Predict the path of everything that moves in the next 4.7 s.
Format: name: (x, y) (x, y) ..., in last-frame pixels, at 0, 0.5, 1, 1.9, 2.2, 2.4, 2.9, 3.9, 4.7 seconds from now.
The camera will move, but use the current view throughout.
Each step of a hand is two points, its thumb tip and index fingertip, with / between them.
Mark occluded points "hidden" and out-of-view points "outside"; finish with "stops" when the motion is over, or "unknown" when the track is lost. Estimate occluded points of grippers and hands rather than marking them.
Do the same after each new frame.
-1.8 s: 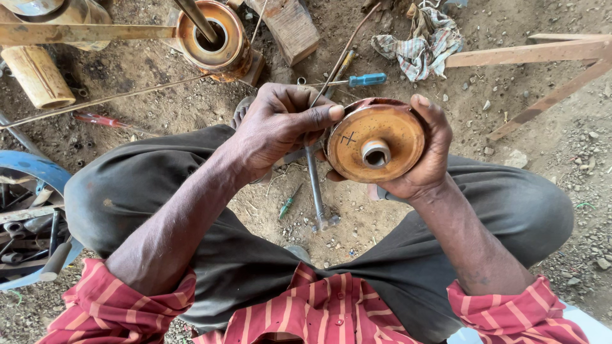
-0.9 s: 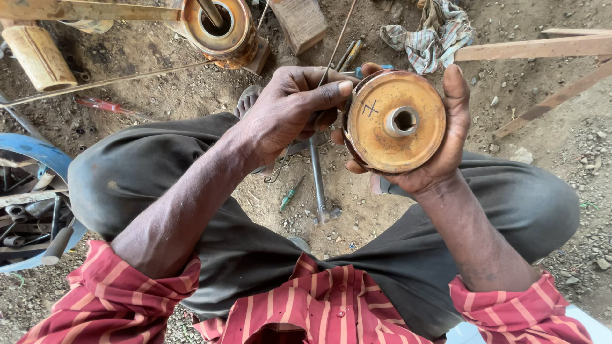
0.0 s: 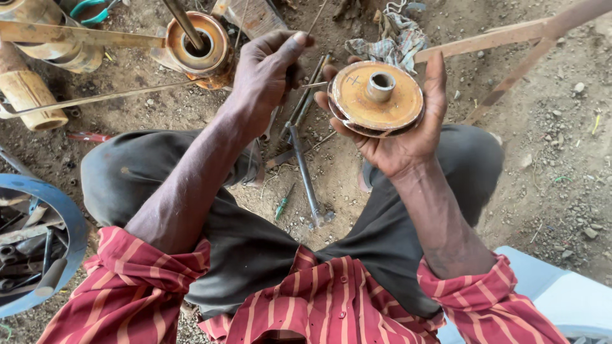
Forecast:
rusty round pump impeller: (377, 97) (392, 135) (389, 143) (391, 147) (390, 147) (390, 148) (383, 152) (367, 140) (385, 140)
thin bent metal wire: (304, 40) (308, 61) (353, 180) (339, 187) (339, 189) (338, 187) (339, 191) (250, 231) (327, 176)
left hand: (300, 36)/(311, 44) (301, 69)/(309, 56) (324, 196)/(344, 171) (304, 224)/(335, 188) (306, 226)/(338, 188) (306, 224)/(335, 187) (326, 208)/(352, 181) (320, 178)/(328, 161) (317, 191)/(324, 179)
right hand: (444, 58)/(353, 62) (455, 113)/(371, 113) (448, 120)/(375, 125) (449, 115)/(371, 125) (449, 113)/(371, 128) (451, 119)/(391, 126) (441, 115)/(369, 130) (428, 125)/(384, 116) (421, 133)/(404, 122)

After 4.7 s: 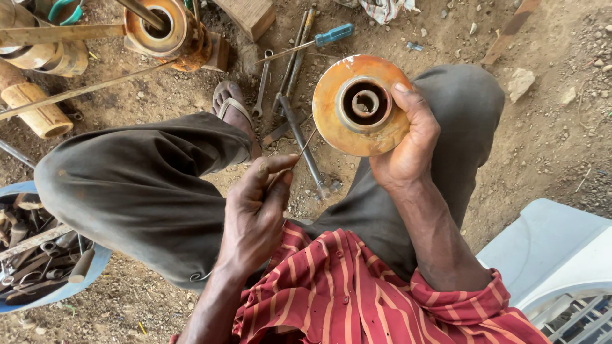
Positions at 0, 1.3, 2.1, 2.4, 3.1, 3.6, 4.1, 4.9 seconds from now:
rusty round pump impeller: (362, 105) (359, 94) (377, 108) (378, 101) (370, 104) stops
thin bent metal wire: (298, 158) (291, 170) (314, 156) (335, 143) (332, 145) (348, 148) (347, 149) (314, 145)
left hand: (288, 176)/(295, 160) (286, 190)/(291, 171) (369, 173)/(362, 141) (399, 167)/(375, 141) (389, 162)/(366, 146) (400, 166)/(381, 147) (397, 165)/(378, 143) (363, 158)/(357, 142)
right hand: (404, 91)/(383, 80) (412, 79)/(386, 66) (404, 85)/(372, 89) (406, 80)/(382, 93) (402, 88)/(364, 90) (401, 88)/(353, 100) (398, 87)/(350, 99) (397, 99)/(355, 90)

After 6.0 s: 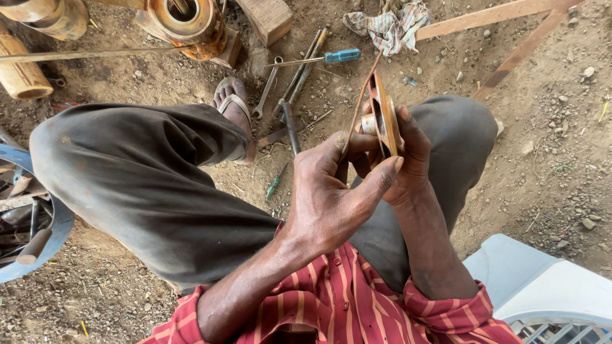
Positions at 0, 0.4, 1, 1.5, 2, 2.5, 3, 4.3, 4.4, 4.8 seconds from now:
rusty round pump impeller: (382, 117) (383, 118) (381, 120) (348, 148) (341, 147) (343, 151) (357, 135) (327, 47) (326, 49) (333, 59)
thin bent metal wire: (346, 146) (339, 148) (322, 149) (290, 129) (277, 134) (279, 139) (292, 118) (276, 48) (274, 50) (279, 57)
left hand: (394, 166)/(380, 150) (383, 166)/(373, 142) (363, 151)/(361, 135) (321, 128)/(325, 117) (298, 128)/(311, 125) (300, 132)/(313, 130) (314, 125)/(324, 119) (287, 63)/(290, 60) (285, 61)/(290, 60) (291, 68)/(299, 70)
right hand: (407, 109)/(373, 107) (405, 104)/(370, 106) (404, 108)/(370, 104) (380, 114)/(353, 112) (398, 112)/(374, 106) (394, 116)/(366, 111) (407, 107)/(366, 102) outside/(321, 8) outside/(325, 13) (354, 13)/(335, 30)

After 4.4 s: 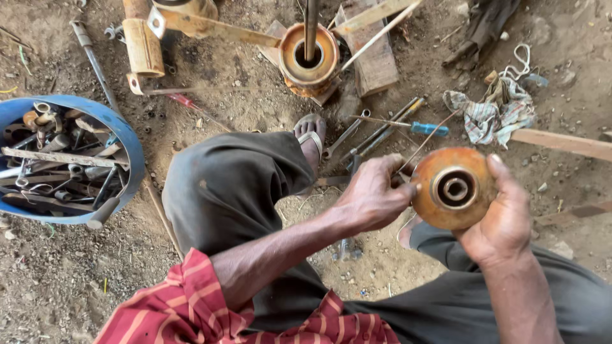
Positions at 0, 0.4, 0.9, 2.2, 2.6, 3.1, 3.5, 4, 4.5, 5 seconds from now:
rusty round pump impeller: (453, 188) (451, 191) (451, 192) (405, 168) (395, 156) (398, 158) (402, 164) (418, 177) (454, 188) (490, 203)
thin bent metal wire: (404, 166) (402, 170) (403, 171) (379, 113) (370, 111) (374, 113) (379, 120) (394, 137) (408, 140) (432, 149)
left hand: (412, 185)/(412, 178) (413, 189)/(415, 186) (417, 187)/(413, 186) (384, 136)/(404, 143) (371, 126)/(388, 138) (378, 127)/(385, 148) (383, 132)/(393, 146) (401, 146)/(408, 157) (435, 160)/(440, 163) (435, 153)/(444, 155)
right hand: (497, 158)/(462, 154) (486, 160)/(458, 160) (482, 161)/(453, 161) (299, 41)/outside (301, 15)/(314, 9) (301, 12)/(312, 12) (293, 42)/(330, 10) (405, 137)/(379, 132) (543, 162)/(451, 147) (508, 199)/(496, 180)

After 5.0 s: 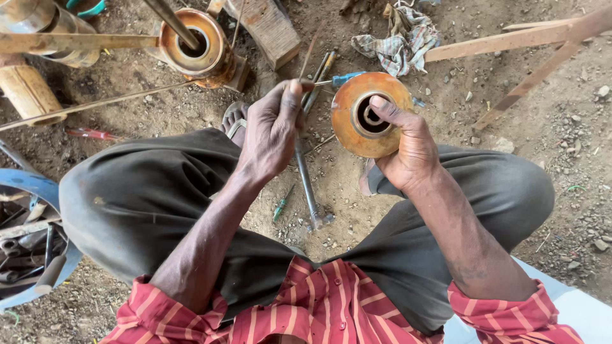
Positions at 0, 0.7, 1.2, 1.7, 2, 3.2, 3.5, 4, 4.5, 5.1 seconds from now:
rusty round pump impeller: (372, 115) (396, 108) (397, 104) (385, 108) (385, 106) (400, 102) (405, 103) (404, 103) (404, 107) (400, 97)
thin bent metal wire: (298, 84) (338, 110) (346, 115) (337, 114) (339, 112) (340, 116) (351, 131) (349, 133) (351, 137) (344, 129)
left hand: (297, 85)/(316, 87) (316, 135)/(334, 107) (322, 140)/(343, 113) (317, 135)/(332, 112) (325, 129)/(336, 108) (314, 141)/(338, 111) (322, 147)/(347, 120) (313, 145)/(342, 123) (319, 150)/(347, 124) (318, 147)/(343, 119)
right hand: (379, 103)/(372, 93) (419, 82)/(391, 88) (418, 81)/(392, 86) (396, 92)/(400, 86) (394, 90)/(403, 84) (409, 83)/(423, 82) (414, 81)/(423, 79) (409, 82)/(423, 83) (410, 81)/(427, 79) (411, 79)/(427, 77)

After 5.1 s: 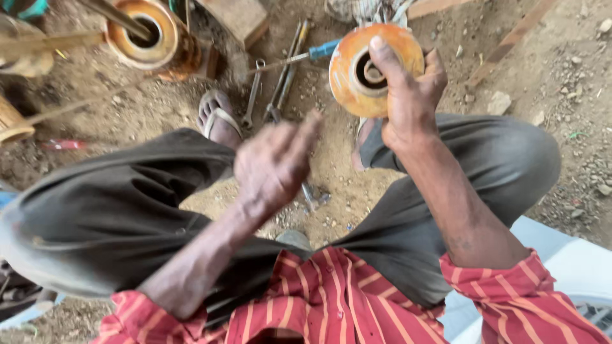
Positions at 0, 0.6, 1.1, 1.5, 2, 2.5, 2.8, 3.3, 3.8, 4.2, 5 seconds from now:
rusty round pump impeller: (376, 71) (376, 79) (371, 82) (368, 69) (331, 127) (337, 99) (359, 82) (375, 70) (372, 77) stops
thin bent metal wire: (319, 117) (324, 119) (322, 125) (201, 169) (317, 82) (284, 85) (212, 152) (225, 144) (236, 144) (247, 162) (255, 174)
left hand: (296, 139)/(316, 106) (295, 149)/(317, 116) (289, 142)/(315, 111) (275, 114)/(284, 88) (302, 106)/(314, 109) (295, 97)/(309, 122) (217, 34)/(228, 3) (297, 122)/(331, 84) (305, 123)/(337, 86) (310, 127)/(339, 89) (311, 133)/(343, 100)
right hand: (384, 49)/(403, 43) (377, 51)/(396, 49) (373, 51)/(393, 47) (366, 59)/(377, 50) (331, 100)/(325, 97) (364, 69)/(331, 71) (398, 49)/(360, 54) (417, 41)/(377, 40) (409, 46)/(370, 47) (408, 46)/(371, 46) (405, 50)/(372, 48)

